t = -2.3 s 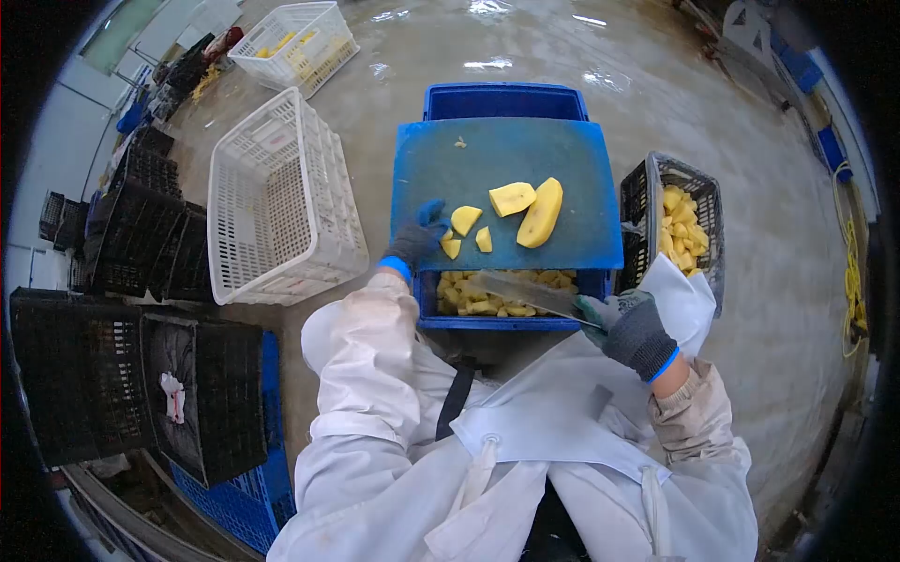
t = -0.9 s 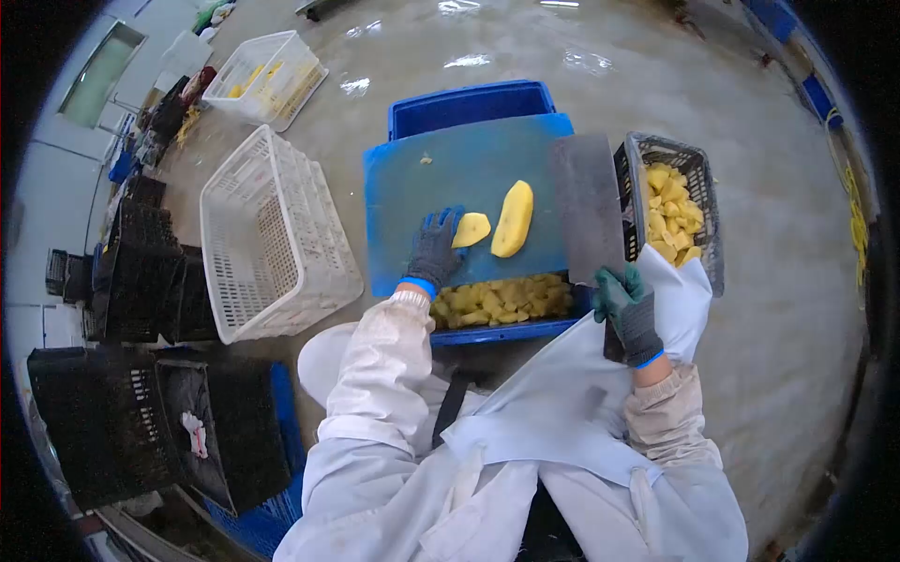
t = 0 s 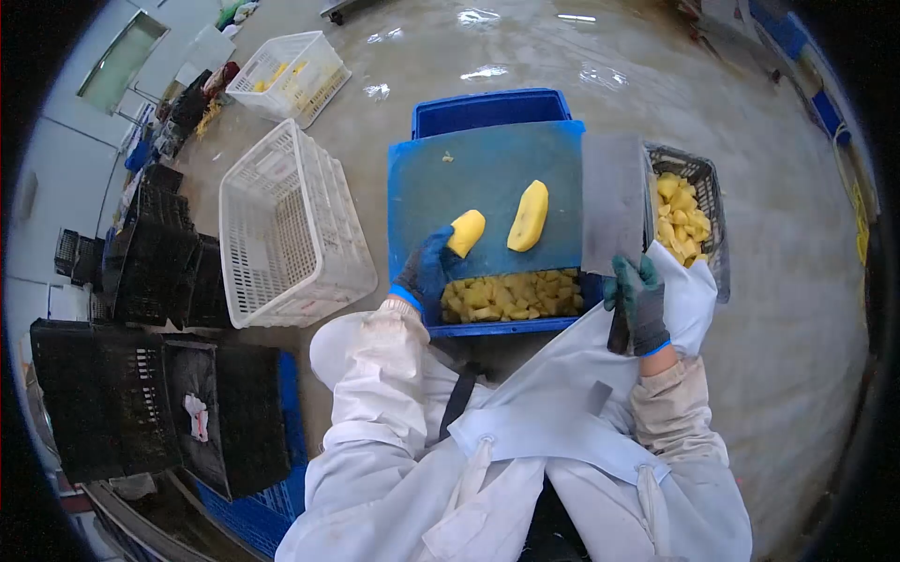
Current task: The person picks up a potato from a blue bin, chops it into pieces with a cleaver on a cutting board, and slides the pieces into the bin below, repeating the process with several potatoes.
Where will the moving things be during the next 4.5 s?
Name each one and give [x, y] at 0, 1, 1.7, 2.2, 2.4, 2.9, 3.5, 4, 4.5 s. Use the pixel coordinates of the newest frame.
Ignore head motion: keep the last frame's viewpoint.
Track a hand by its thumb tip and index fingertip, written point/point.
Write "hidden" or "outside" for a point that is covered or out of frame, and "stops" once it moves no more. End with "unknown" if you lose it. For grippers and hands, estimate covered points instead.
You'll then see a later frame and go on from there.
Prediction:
steel cleaver: [615, 214] [707, 221] [543, 236] [514, 246] [517, 237] [600, 234] [726, 252] [691, 226] [569, 235]
long peeled potato half: [529, 216] [530, 204] [490, 240] [489, 240] [484, 242] [465, 244] [605, 198] hidden hidden
rounded potato end piece: hidden hidden hidden hidden hidden [515, 222] [515, 222] [526, 230] [503, 252]
left hand: [450, 232]/[463, 230] [538, 226]/[514, 189] [480, 267]/[460, 229] [480, 265]/[462, 229] [479, 272]/[457, 238] [467, 263]/[449, 229] [596, 202]/[603, 200] [525, 243]/[530, 217] [497, 257]/[499, 231]
right hand: [619, 260]/[616, 262] [698, 258]/[684, 263] [567, 291]/[570, 283] [540, 295]/[552, 289] [537, 275]/[547, 270] [601, 269]/[597, 274] [712, 274]/[698, 275] [677, 259]/[667, 264] [584, 289]/[578, 284]

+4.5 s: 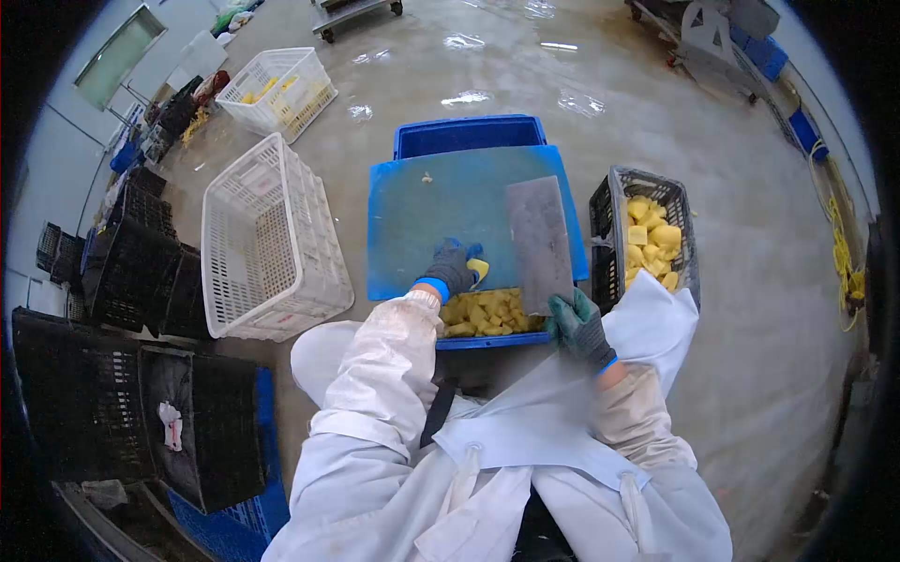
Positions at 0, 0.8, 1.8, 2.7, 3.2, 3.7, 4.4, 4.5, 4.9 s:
steel cleaver: [541, 250] [491, 268] [466, 284] [489, 278] [513, 265] [489, 274] [546, 259] [553, 256] [531, 227]
rounded potato end piece: [478, 268] [452, 275] [457, 270] [453, 267] [473, 263] [474, 261] [494, 280] hidden hidden
left hand: [472, 273]/[475, 248] [448, 285]/[435, 255] [453, 281]/[446, 258] [458, 242]/[469, 229] [479, 273]/[465, 249] [472, 275]/[461, 252] [487, 288]/[504, 270] [487, 304]/[502, 286] [371, 265]/[368, 253]
right hand: [555, 300]/[550, 296] [521, 313]/[525, 303] [494, 334]/[503, 325] [545, 315]/[539, 296] [529, 308]/[532, 295] [508, 326]/[519, 321] [566, 311]/[567, 301] [573, 308]/[574, 299] [565, 259]/[566, 236]

